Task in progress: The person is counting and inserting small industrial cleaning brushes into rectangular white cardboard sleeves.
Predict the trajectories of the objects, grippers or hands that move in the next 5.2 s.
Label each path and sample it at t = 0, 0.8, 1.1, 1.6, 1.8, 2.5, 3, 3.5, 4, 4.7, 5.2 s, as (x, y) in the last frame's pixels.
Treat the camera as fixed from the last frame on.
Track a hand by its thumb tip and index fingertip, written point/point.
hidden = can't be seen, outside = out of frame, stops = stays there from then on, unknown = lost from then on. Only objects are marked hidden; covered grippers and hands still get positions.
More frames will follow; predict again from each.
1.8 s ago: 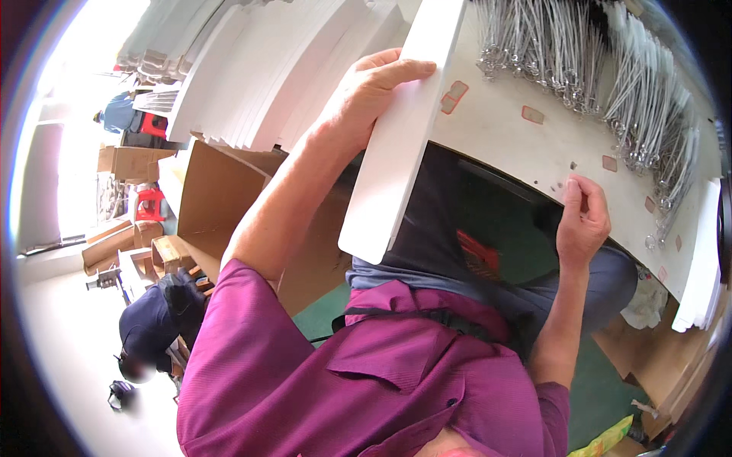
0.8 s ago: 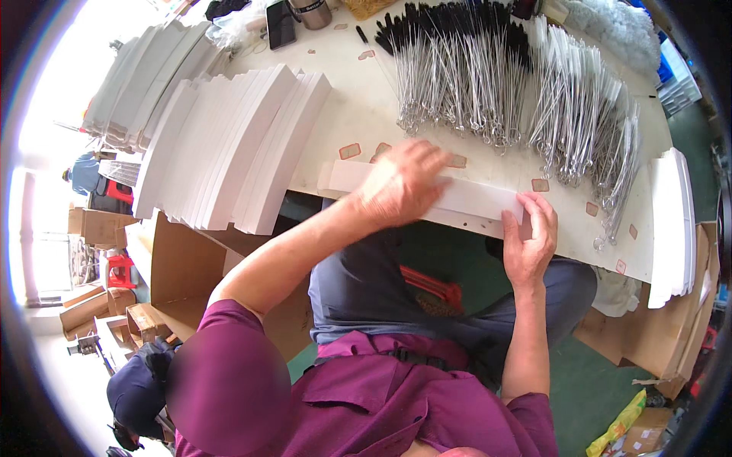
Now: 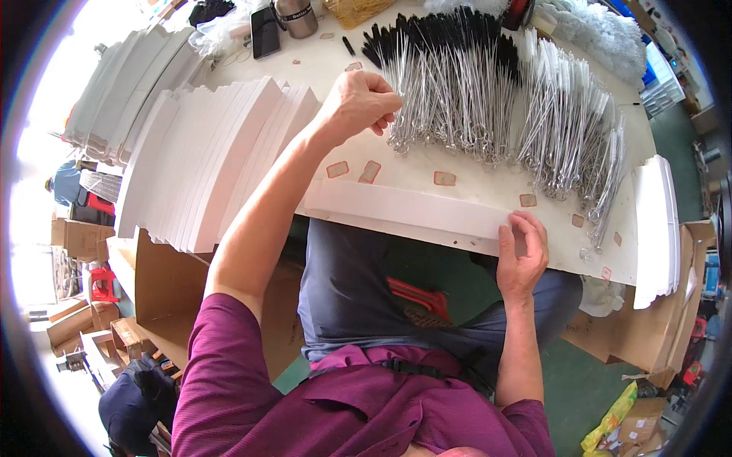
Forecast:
bunch of black-bristled brushes: (400, 86) (395, 74) (471, 139) (538, 195) (564, 196) (575, 190) (573, 186) (564, 130) (560, 129) (573, 121) (496, 137)
bunch of white-bristled brushes: hidden hidden hidden hidden hidden hidden (531, 123) (538, 114) (544, 104) (499, 168) (516, 230)
left hand: (399, 106)/(388, 114) (386, 132)/(369, 127) (429, 243)/(426, 244) (482, 273)/(478, 270) (489, 280)/(490, 281) (518, 170)/(500, 158) (517, 150)/(506, 154) (518, 144)/(511, 150) (502, 109)/(497, 116) outside/(380, 11) (499, 88)/(508, 125)
right hand: (505, 228)/(514, 219) (403, 124)/(416, 95) (491, 131)/(422, 138) (562, 217)/(520, 189) (576, 226)/(536, 197) (560, 215)/(543, 210) (558, 215)/(541, 210) (561, 142)/(545, 145) (556, 134)/(542, 136) (574, 153)/(555, 156) (519, 227)/(490, 244)

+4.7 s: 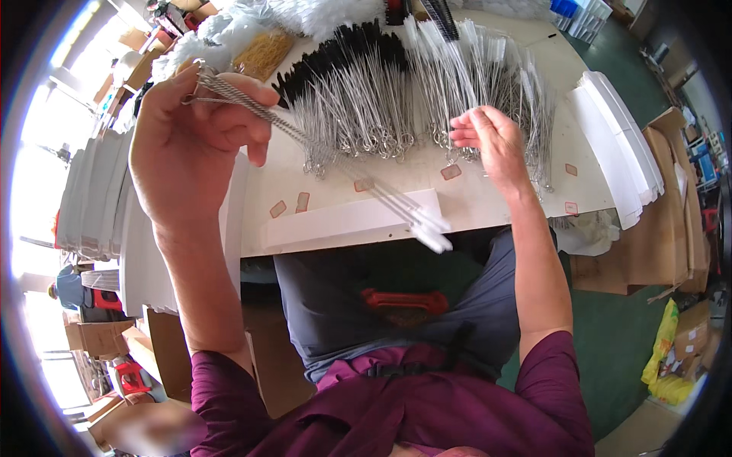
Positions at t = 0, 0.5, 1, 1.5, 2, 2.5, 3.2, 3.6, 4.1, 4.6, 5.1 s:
white cardboard sleeve: (350, 219) (350, 219) (350, 219) (350, 219) (350, 219) (350, 219) (350, 219) (350, 219) (364, 225) (364, 231) (261, 167)
bunch of black-bristled brushes: (463, 80) (362, 132) (383, 198) (380, 210) (382, 212) (386, 210) (391, 220) (417, 206) (413, 209) (426, 203) (454, 196)
bunch of white-bristled brushes: (337, 160) (399, 202) (393, 226) (387, 228) (388, 225) (395, 226) (402, 233) (426, 220) (421, 222) (435, 217) (460, 215)
left hand: (177, 78)/(197, 112) (311, 102)/(338, 123) (334, 147)/(342, 163) (321, 149)/(330, 165) (327, 162)/(327, 167) (378, 226)/(372, 216) (397, 216)/(401, 222) (366, 219)/(346, 191) (366, 241)/(350, 205) (359, 247)/(347, 207) (278, 184)/(275, 183)
right hand: (477, 108)/(461, 121) (416, 199)/(400, 225) (421, 245)/(406, 258) (421, 257)/(407, 264) (419, 260)/(409, 264) (421, 259)/(411, 265) (416, 252)/(411, 242) (437, 241)/(431, 232) (432, 240)/(424, 233) (443, 237)/(434, 231) (462, 240)/(449, 229)

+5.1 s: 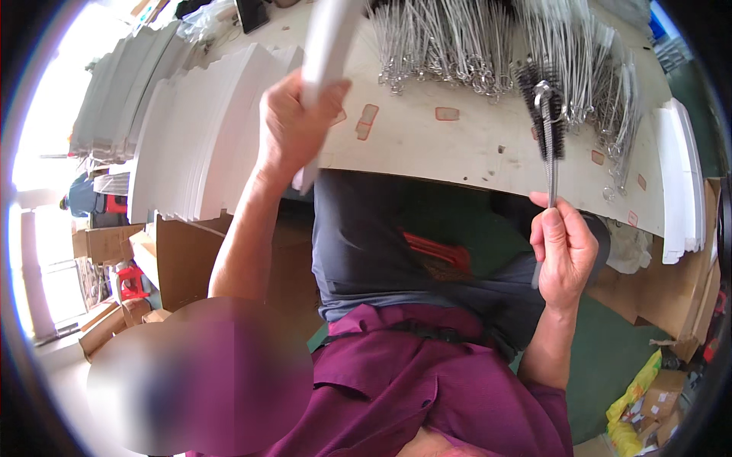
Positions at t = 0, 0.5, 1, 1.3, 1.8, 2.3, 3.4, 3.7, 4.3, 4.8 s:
white cardboard sleeve: (324, 69) (289, 93) (297, 102) (299, 90) (318, 92) (321, 102) (314, 106) (311, 105) (343, 116) (351, 126)
bunch of black-bristled brushes: (551, 160) (445, 212) (440, 213) (444, 208) (449, 212) (444, 216) (443, 211) (444, 209) (443, 209) (453, 206)
bunch of white-bristled brushes: (551, 183) (452, 221) (449, 222) (453, 218) (456, 221) (451, 224) (452, 222) (453, 221) (451, 218) (462, 214)
left hand: (347, 87)/(341, 86) (260, 43)/(292, 41) (260, 63)/(306, 65) (263, 51)/(308, 63) (290, 53)/(307, 62) (313, 62)/(322, 52) (292, 72)/(311, 59) (288, 77)/(307, 63) (337, 86)/(356, 79) (334, 99)/(356, 95)
right hand: (548, 210)/(533, 193) (476, 244)/(467, 236) (471, 244)/(463, 237) (472, 239)/(465, 234) (475, 242)/(468, 236) (472, 245)/(465, 238) (465, 241)/(456, 240) (464, 238)/(453, 237) (462, 232)/(454, 230) (450, 224)/(461, 190)

